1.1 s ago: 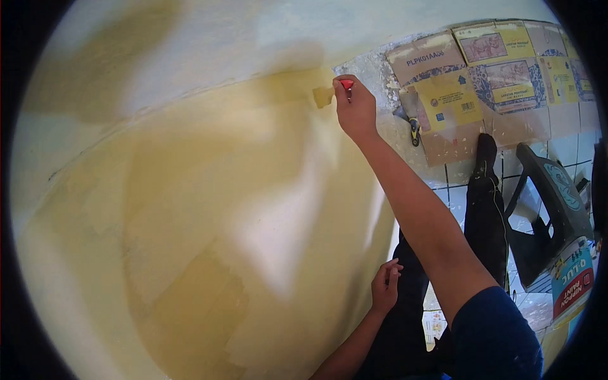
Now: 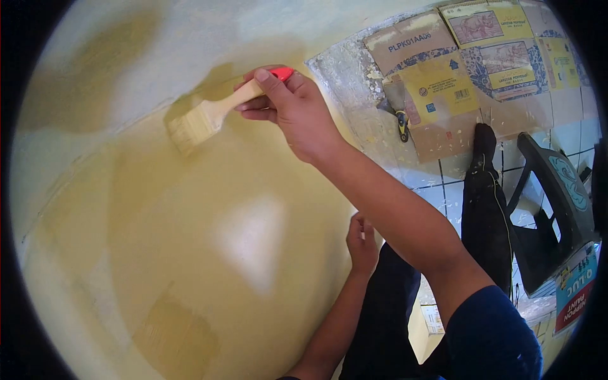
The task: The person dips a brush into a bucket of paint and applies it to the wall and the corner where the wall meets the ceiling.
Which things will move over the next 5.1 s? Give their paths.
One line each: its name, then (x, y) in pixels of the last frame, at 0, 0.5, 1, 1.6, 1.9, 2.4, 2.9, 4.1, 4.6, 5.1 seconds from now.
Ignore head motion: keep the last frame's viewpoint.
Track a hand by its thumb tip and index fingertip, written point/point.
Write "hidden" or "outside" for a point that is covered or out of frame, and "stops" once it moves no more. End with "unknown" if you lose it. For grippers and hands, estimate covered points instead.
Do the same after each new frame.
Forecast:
wooden paintbrush with red-tipped handle: (226, 106) (328, 90) (313, 86) (308, 92) (337, 82) (324, 77) (343, 96) (330, 82) (261, 112) (133, 186)
left hand: (369, 220)/(368, 212) (386, 204)/(385, 197) (386, 193)/(380, 184) (385, 189)/(378, 179) (386, 187)/(379, 177) (387, 182)/(381, 172) (386, 179)/(380, 169) (396, 186)/(391, 174) (407, 221)/(401, 207) (395, 280)/(390, 268)
right hand: (263, 72)/(249, 81) (334, 82)/(334, 81) (330, 71)/(324, 75) (327, 74)/(320, 79) (341, 77)/(341, 77) (335, 65)/(331, 69) (343, 90)/(344, 90) (338, 73)/(334, 74) (271, 101)/(271, 104) (127, 165)/(141, 158)

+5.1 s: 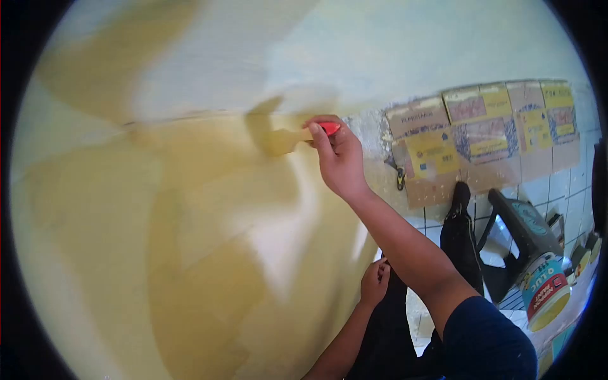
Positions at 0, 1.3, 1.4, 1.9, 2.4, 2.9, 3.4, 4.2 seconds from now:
wooden paintbrush with red-tipped handle: (301, 136) (262, 127) (245, 121) (221, 128) (138, 180) (116, 239) (434, 284) hidden
left hand: (389, 268)/(385, 260) (357, 347)/(353, 337) (359, 347)/(354, 337) (369, 346)/(364, 336) (372, 360)/(366, 352) (367, 371)/(361, 363) outside/(356, 377) (493, 366)/(495, 357)
right hand: (314, 125)/(310, 127) (271, 104)/(272, 104) (250, 108)/(255, 106) (228, 113)/(234, 112) (129, 159)/(145, 149) (104, 229)/(124, 200) (482, 289)/(476, 270) unknown

